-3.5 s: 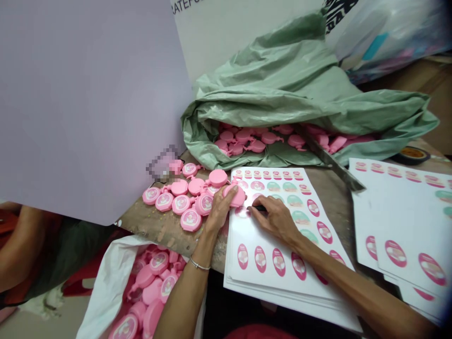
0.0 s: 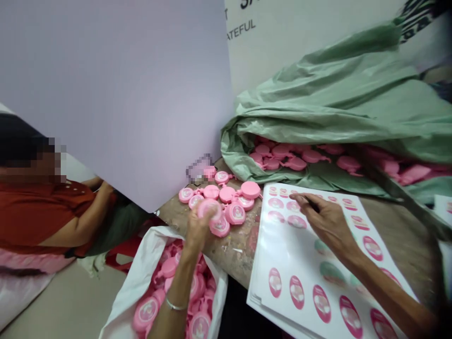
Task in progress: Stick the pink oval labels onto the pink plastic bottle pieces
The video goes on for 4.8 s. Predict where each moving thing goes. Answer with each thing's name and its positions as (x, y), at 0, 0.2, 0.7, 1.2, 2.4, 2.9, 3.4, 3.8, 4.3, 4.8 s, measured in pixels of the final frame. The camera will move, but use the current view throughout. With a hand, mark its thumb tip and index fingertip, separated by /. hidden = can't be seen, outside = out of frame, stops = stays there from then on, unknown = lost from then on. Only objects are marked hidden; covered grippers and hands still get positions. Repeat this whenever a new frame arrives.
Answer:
small black blade tool: (311, 203) (260, 192) (202, 235) (224, 186) hidden hidden hidden (382, 189) (350, 248) (331, 253)
pink plastic bottle piece: (209, 211) (183, 193) (177, 225) hidden hidden hidden hidden hidden hidden hidden
pink plastic bottle piece: hidden hidden hidden hidden hidden hidden (318, 211) (340, 233) (332, 244) (294, 245)
pink plastic bottle piece: hidden hidden hidden hidden hidden hidden (288, 200) (242, 211) stops
pink plastic bottle piece: hidden hidden hidden hidden hidden hidden hidden (276, 192) (257, 193) (257, 193)
pink plastic bottle piece: hidden hidden hidden hidden hidden hidden (302, 191) (314, 206) stops
pink plastic bottle piece: hidden hidden hidden hidden hidden hidden hidden (352, 171) (355, 182) (355, 182)
bunch of labelled pink bottle pieces: (222, 207) (217, 205) (179, 258) hidden hidden hidden hidden hidden hidden hidden
left hand: (215, 206)/(214, 203) (187, 189)/(186, 187) (178, 219)/(183, 218) (196, 180)/(201, 180) (261, 163)/(268, 165) unknown
right hand: (295, 198)/(291, 197) (259, 195)/(251, 186) (203, 235)/(196, 217) (224, 187)/(218, 178) (297, 153)/(296, 151) unknown

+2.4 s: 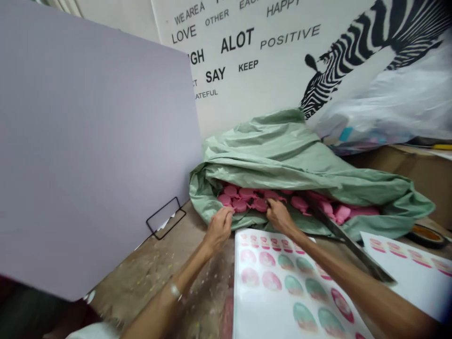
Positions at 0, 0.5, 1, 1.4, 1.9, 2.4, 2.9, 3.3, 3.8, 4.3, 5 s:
small black blade tool: hidden hidden hidden (330, 238) (325, 311) (313, 336) (276, 241) (296, 286) (294, 298) (296, 299) (301, 303)
pink plastic bottle piece: hidden hidden (287, 261) (313, 294) (309, 310) (275, 332) outside (267, 320) (262, 316) (262, 314) (259, 312)
pink plastic bottle piece: hidden hidden (259, 249) (213, 275) stops
pink plastic bottle piece: hidden hidden hidden (246, 243) (228, 245) stops
pink plastic bottle piece: hidden hidden hidden (267, 236) (267, 236) (267, 236) (280, 232) (280, 239) stops
pink plastic bottle piece: hidden hidden (270, 234) (282, 252) (282, 252) (282, 252) (307, 247) (313, 248) stops
pink plastic bottle piece: hidden hidden hidden (305, 231) (311, 247) stops

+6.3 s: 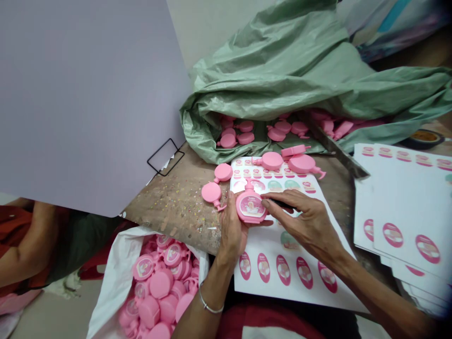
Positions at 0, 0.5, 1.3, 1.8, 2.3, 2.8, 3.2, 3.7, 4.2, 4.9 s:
small black blade tool: (278, 202) (277, 202) (221, 208) (275, 176) (275, 180) (273, 182) (277, 188) (273, 191) (272, 191) (267, 172)
pink plastic bottle piece: (251, 207) (249, 206) (183, 195) (178, 194) stops
pink plastic bottle piece: (211, 192) (211, 192) (218, 190) (232, 211) (244, 195) (244, 196) (247, 196) (247, 197) (248, 197) (244, 213)
pink oval label: (251, 206) (251, 205) (183, 196) (181, 195) hidden hidden hidden hidden hidden hidden
pink oval label: hidden hidden (257, 185) (257, 185) (259, 184) (256, 184) (252, 191) (247, 195) (247, 195) (243, 210)
left hand: (233, 190)/(252, 188) (246, 196)/(251, 191) (192, 195)/(183, 183) (242, 204)/(240, 196) (253, 186)/(249, 184) (251, 185)/(249, 184) (231, 177)/(247, 179) (229, 176)/(248, 179) (227, 177)/(249, 180) (247, 209)/(243, 199)
right hand: (265, 203)/(261, 198) (265, 202)/(263, 196) (223, 208)/(220, 210) (267, 176)/(268, 179) (271, 180)/(271, 183) (263, 180)/(272, 180) (262, 187)/(259, 185) (259, 190)/(256, 188) (259, 191)/(258, 188) (247, 186)/(259, 166)

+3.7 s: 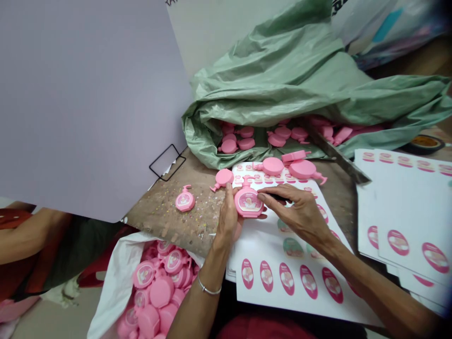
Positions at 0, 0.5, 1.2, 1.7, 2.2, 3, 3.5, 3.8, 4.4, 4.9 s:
small black blade tool: (274, 197) (273, 197) (268, 178) (221, 179) (252, 190) (259, 201) (259, 201) (261, 197) (259, 201) (268, 198)
pink plastic bottle piece: (249, 202) (249, 202) (245, 219) (193, 196) stops
pink plastic bottle piece: (224, 177) (224, 177) (224, 177) (217, 173) (224, 177) (238, 185) stops
pink oval label: (249, 201) (249, 201) (244, 216) (193, 194) (195, 196) hidden hidden hidden hidden hidden
left hand: (230, 182)/(250, 185) (229, 182)/(250, 186) (248, 215)/(244, 205) (200, 194)/(195, 187) unknown
right hand: (261, 196)/(258, 194) (261, 197)/(259, 194) (248, 191)/(260, 172) (223, 180)/(223, 178) (247, 190)/(245, 191) (253, 202)/(257, 202) (251, 202)/(257, 202) (254, 198)/(257, 199) (252, 202)/(257, 203) (256, 199)/(261, 197)

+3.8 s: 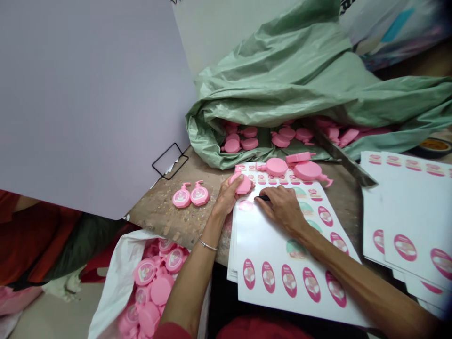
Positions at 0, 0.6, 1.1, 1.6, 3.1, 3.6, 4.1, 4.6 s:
small black blade tool: (263, 198) (261, 202) (271, 199) (283, 194) (277, 199) (275, 193) (292, 174) (271, 172)
pink plastic bottle piece: (242, 184) (241, 184) (241, 184) (253, 198) (252, 200) (252, 201) (235, 212) (213, 203)
pink plastic bottle piece: (277, 167) (277, 167) (277, 167) (277, 167) (277, 167) (277, 167) (277, 167) (259, 171)
pink oval label: (246, 205) (245, 204) (247, 201) (258, 197) (254, 202) (253, 199) (234, 210) hidden
left hand: (245, 176)/(245, 178) (245, 176)/(246, 177) (243, 175)/(246, 177) (234, 179)/(258, 182) (233, 181)/(257, 184) (264, 207)/(255, 189) (243, 209)/(240, 203) (244, 197)/(234, 180)
right hand: (256, 199)/(260, 199) (254, 203)/(259, 203) (259, 200)/(264, 197) (273, 194)/(270, 188) (268, 200)/(268, 193) (276, 191)/(273, 181) (273, 179)/(281, 166) (253, 181)/(263, 173)

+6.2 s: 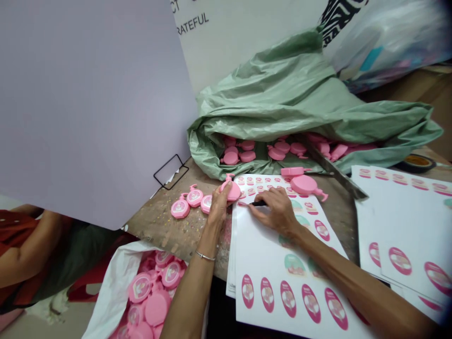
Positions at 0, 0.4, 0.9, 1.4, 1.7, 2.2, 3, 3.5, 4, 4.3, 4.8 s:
small black blade tool: (258, 203) (265, 195) (262, 180) (281, 227) (279, 228) (277, 228) (277, 227) (271, 208) (340, 194) (308, 202) (326, 233)
pink plastic bottle piece: (231, 191) (216, 192) (247, 236) (251, 232) (250, 232) (250, 232) (250, 232) (257, 236) (239, 226) (242, 228) (289, 248)
pink oval label: (243, 202) (245, 199) (244, 182) (254, 230) (252, 231) (250, 231) (251, 230) (256, 235) (238, 225) (242, 227) (283, 245)
left hand: (233, 182)/(234, 184) (224, 188)/(223, 185) (249, 222)/(252, 221) (235, 212)/(254, 213) (235, 213)/(254, 214) (234, 213)/(252, 213) (251, 226)/(253, 216) (269, 248)/(263, 223) (225, 209)/(244, 215) (227, 209)/(249, 215) (260, 221)/(282, 224)
right hand: (251, 203)/(258, 204) (253, 195)/(261, 198) (250, 183)/(257, 190) (266, 227)/(261, 221) (265, 229)/(261, 222) (263, 229)/(261, 222) (264, 227)/(262, 220) (255, 222)/(264, 194) (321, 196)/(323, 189) (308, 203)/(303, 205) (323, 233)/(316, 230)

